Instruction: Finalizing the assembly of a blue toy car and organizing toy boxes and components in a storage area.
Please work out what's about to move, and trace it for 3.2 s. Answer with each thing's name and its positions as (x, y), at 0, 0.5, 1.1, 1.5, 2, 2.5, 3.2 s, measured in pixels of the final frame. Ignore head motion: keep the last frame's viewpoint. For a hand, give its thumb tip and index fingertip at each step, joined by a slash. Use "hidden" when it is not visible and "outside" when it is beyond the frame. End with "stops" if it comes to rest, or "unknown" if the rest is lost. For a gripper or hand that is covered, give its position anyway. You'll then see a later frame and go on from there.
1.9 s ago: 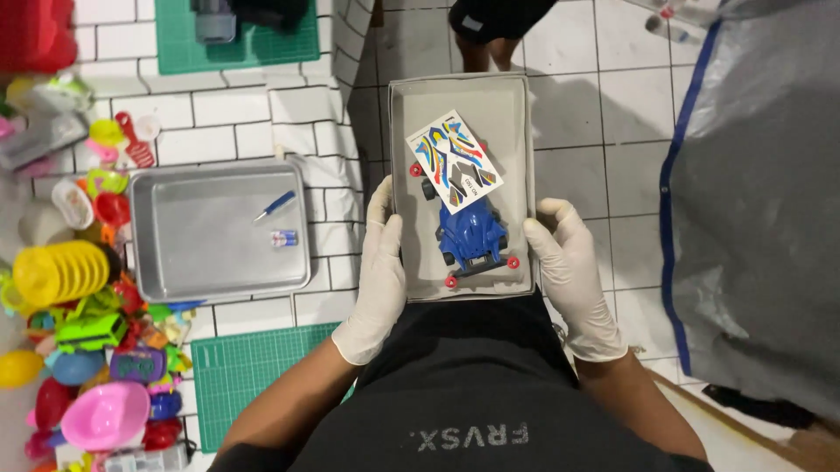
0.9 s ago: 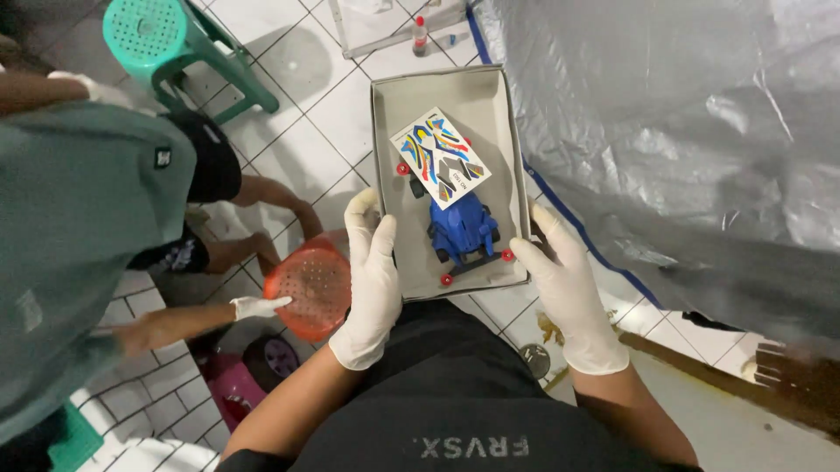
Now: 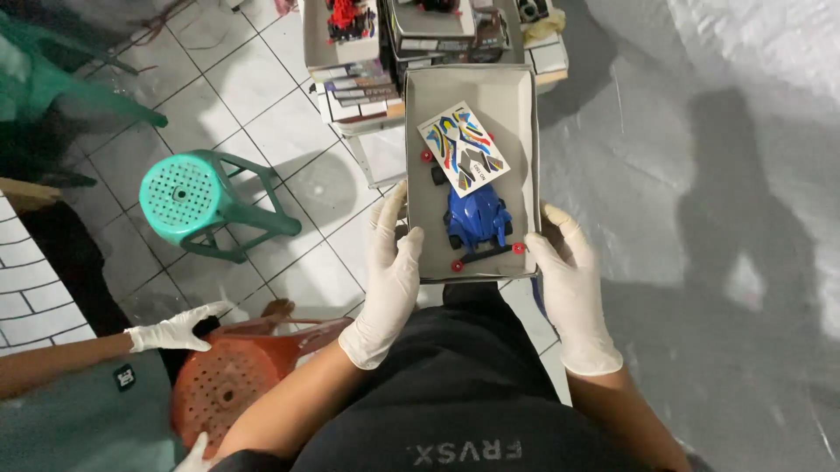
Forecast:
open box with blue toy car and stickers: (472, 174) outside outside outside outside outside outside
left hand: (415, 232)/(401, 183) (471, 13)/outside outside outside outside outside (380, 277)/(391, 293)
right hand: (523, 232)/(540, 204) outside outside outside outside outside (481, 145)/(487, 142)

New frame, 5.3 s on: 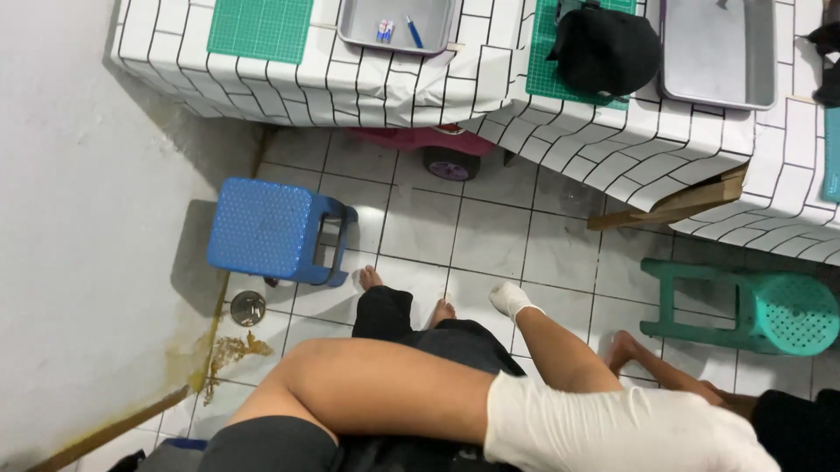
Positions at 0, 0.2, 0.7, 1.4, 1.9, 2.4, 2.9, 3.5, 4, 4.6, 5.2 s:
left hand: (480, 385)/(653, 471) (439, 379)/(592, 453) (499, 234)/(545, 341) (510, 371)/(492, 387) (440, 282)/(498, 266) (275, 134)/(271, 144) (351, 151)/(348, 159) (386, 68)/(372, 101) outside (366, 9)/outside (442, 76)/(460, 57)
right hand: (495, 297)/(493, 306) (484, 284)/(481, 292) (463, 261)/(458, 267) (450, 248)/(445, 250) (445, 241)/(449, 244) (500, 225)/(500, 237) (516, 178)/(490, 188) (505, 236)/(516, 246) (477, 183)/(491, 195) (470, 201)/(485, 222) (476, 227)/(481, 229)

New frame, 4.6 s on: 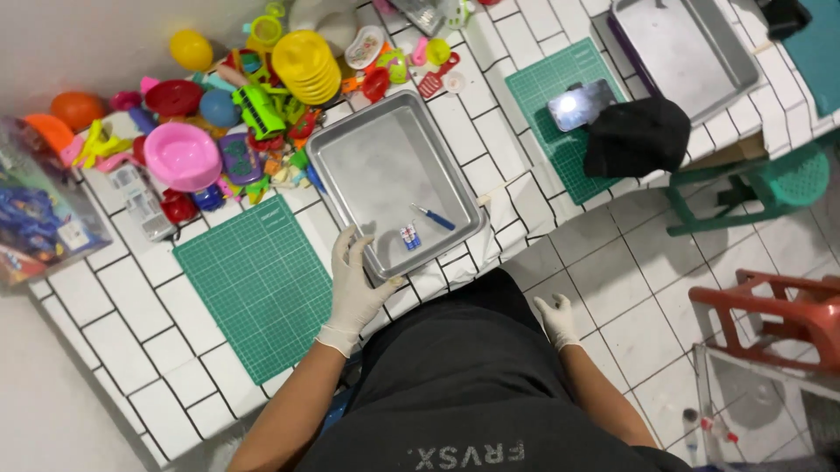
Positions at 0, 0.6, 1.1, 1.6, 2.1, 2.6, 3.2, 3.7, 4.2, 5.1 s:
left hand: (406, 275)/(374, 237) (524, 288)/(522, 255) (689, 412)/(677, 373) (741, 444)/(766, 411) (832, 453)/(825, 433) outside/(825, 411) outside/(822, 436) outside outside outside
right hand: (536, 296)/(553, 297) (586, 339)/(587, 333) (654, 398)/(657, 410) outside outside outside outside outside outside outside

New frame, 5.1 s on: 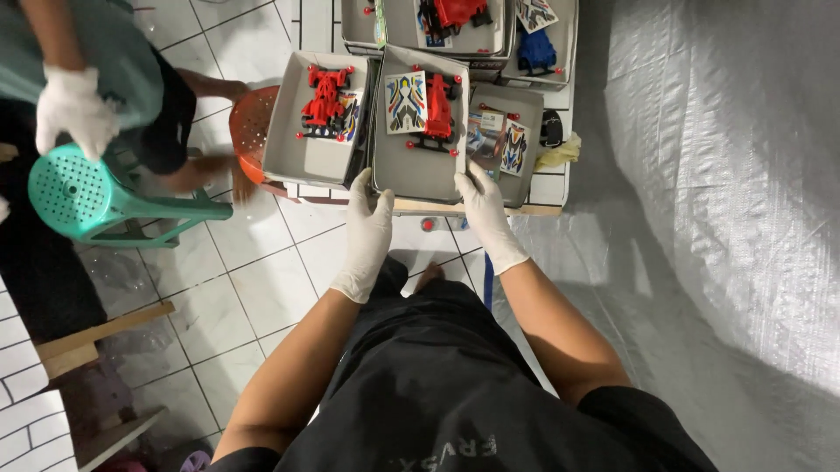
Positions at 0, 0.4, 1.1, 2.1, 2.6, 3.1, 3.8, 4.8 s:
printed toy car box lid: (484, 139) (484, 139) (483, 157) (507, 153) (561, 169) (537, 175) (502, 155) (508, 146)
box stack with red car and large sticker sheet: (420, 125) (420, 125) (420, 125) (404, 122) (408, 132) (410, 136) (409, 139) (423, 139)
left hand: (391, 194)/(370, 171) (366, 195)/(344, 178) (359, 187)/(408, 196) (384, 186)/(404, 188) (386, 184)/(404, 185) (391, 189)/(404, 191) (396, 194)/(408, 197) (369, 199)/(372, 202)
right hand: (457, 174)/(463, 160) (486, 168)/(484, 161) (477, 161)/(492, 162) (533, 160)/(543, 151) (613, 172)/(614, 162) (587, 141)/(589, 126) (526, 104)/(536, 90) (473, 178)/(475, 168)

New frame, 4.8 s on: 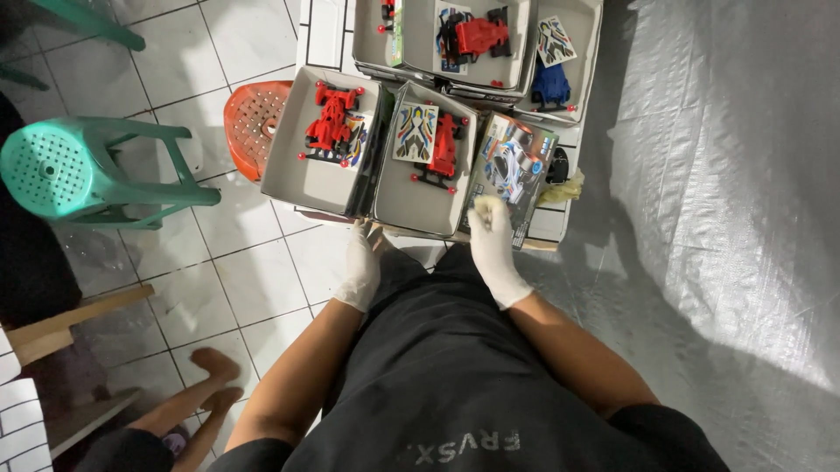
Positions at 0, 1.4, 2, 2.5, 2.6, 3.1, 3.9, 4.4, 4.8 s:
box stack with red car and large sticker sheet: (425, 160) (435, 173) (431, 177) (428, 184) (429, 185) (423, 192) (483, 187) (521, 180) (524, 181)
left hand: (365, 218)/(368, 217) (372, 218)/(370, 219) (377, 211)/(380, 211) (376, 217)/(382, 213) (379, 214)/(385, 214) (383, 222)/(383, 207) (426, 218)/(432, 199) (461, 208)/(463, 199) (465, 208)/(463, 196)
right hand: (473, 212)/(476, 201) (449, 242)/(451, 230) (454, 236)/(452, 228) (446, 243)/(445, 234) (434, 250)/(439, 238) (445, 253)/(447, 239) (483, 265)/(498, 247) (531, 245)/(542, 229) (539, 246)/(547, 231)

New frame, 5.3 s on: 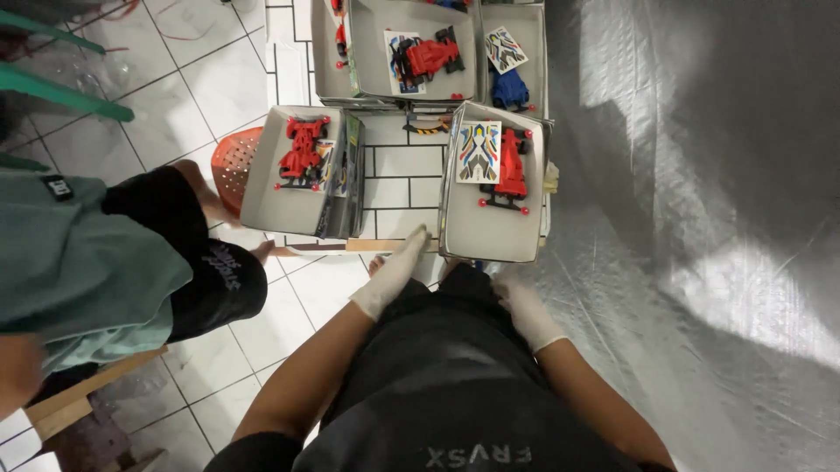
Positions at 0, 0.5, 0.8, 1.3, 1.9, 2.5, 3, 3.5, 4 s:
box stack with red car over stickers: (294, 170) (294, 170) (294, 174) (297, 176) (385, 189) (399, 191) stops
left hand: (422, 223)/(423, 233) (252, 232)/(263, 233) (232, 181)/(256, 189) (264, 170)/(287, 180) (342, 190)/(365, 200) (352, 186)/(377, 196) (357, 188)/(381, 194) (323, 208)/(352, 205) (346, 301)/(351, 291)
right hand: (490, 278)/(494, 274) (389, 247)/(398, 231) (366, 207)/(379, 201) (345, 209)/(360, 198) (422, 233)/(421, 226) (440, 256)/(435, 246) (441, 277)/(438, 269) (534, 314)/(539, 313) (470, 283)/(472, 286)

